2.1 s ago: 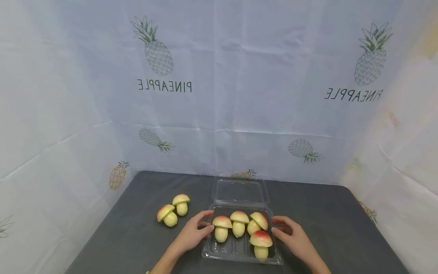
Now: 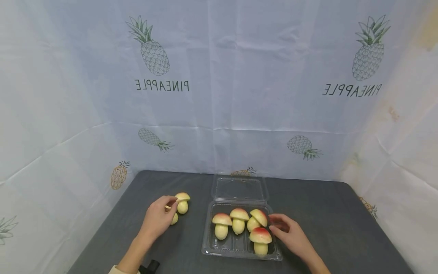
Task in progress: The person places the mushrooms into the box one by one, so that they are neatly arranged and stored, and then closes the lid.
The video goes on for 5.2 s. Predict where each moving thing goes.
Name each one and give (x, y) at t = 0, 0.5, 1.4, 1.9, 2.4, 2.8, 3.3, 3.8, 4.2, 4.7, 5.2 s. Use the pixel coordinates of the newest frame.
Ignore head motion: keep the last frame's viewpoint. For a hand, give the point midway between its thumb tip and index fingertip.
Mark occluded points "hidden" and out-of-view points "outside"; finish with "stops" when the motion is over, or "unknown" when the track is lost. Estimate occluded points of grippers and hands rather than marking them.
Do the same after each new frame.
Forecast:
red-capped toy mushroom: (172, 216) (172, 216) (168, 214) (164, 214) (167, 210) (177, 207) (190, 206) (205, 210) (215, 210) (226, 219) (237, 231)
left hand: (176, 206) (166, 203) (167, 207) (163, 207) (168, 202) (179, 201) (193, 201) (210, 205) (220, 207) (233, 214) (243, 228)

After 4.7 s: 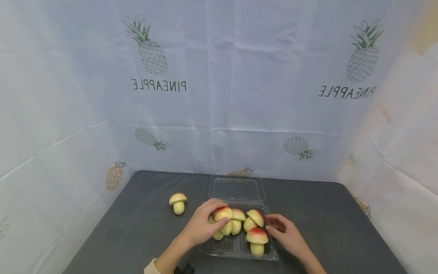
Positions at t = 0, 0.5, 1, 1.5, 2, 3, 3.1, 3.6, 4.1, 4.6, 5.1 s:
red-capped toy mushroom: (223, 219) (234, 231) (239, 238) stops
left hand: (230, 215) (240, 228) (245, 237) (244, 241) (241, 238) (212, 217) (208, 214) (194, 203) (184, 197) stops

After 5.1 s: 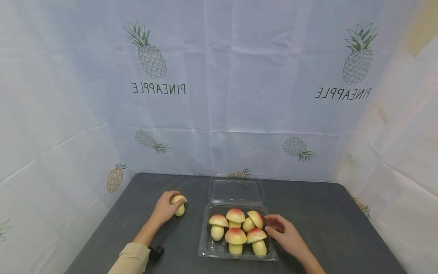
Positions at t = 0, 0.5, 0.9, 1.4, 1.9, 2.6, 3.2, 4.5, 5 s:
red-capped toy mushroom: (179, 205) (180, 205) (185, 205) (191, 208) (200, 214) (212, 226) (215, 234) (214, 238) (214, 238)
left hand: (181, 198) (183, 198) (189, 199) (196, 203) (205, 209) (218, 222) (222, 233) (221, 237) (212, 221)

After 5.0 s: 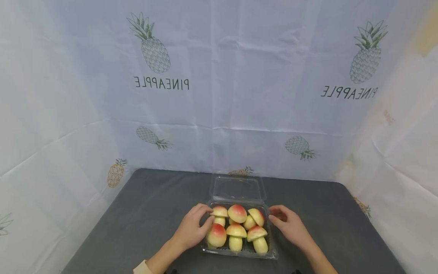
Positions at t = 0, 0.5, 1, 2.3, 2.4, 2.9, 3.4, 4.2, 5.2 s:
left hand: (214, 219) (209, 204) (208, 196) (209, 188) (209, 185) (209, 179) (206, 176) (204, 191) (205, 218)
right hand: (270, 215) (271, 209) (269, 200) (268, 194) (268, 192) (271, 183) (276, 183) (278, 197) (273, 226)

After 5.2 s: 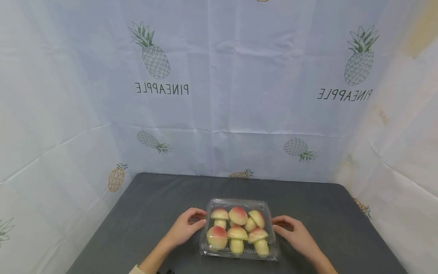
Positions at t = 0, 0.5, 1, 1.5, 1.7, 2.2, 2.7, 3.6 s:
red-capped toy mushroom: (237, 239) (237, 239) (237, 239) (237, 239) (237, 235) (237, 229) stops
red-capped toy mushroom: (217, 237) (217, 237) (217, 237) (217, 237) (218, 233) (218, 227) stops
clear plastic box with hinged lid: (239, 228) (239, 229) (239, 229) (238, 228) (239, 225) (239, 219) stops
left hand: (206, 220) (207, 222) (209, 228) (211, 230) (212, 228) (213, 223) stops
right hand: (273, 227) (272, 229) (274, 229) (274, 238) (272, 237) (270, 232) stops

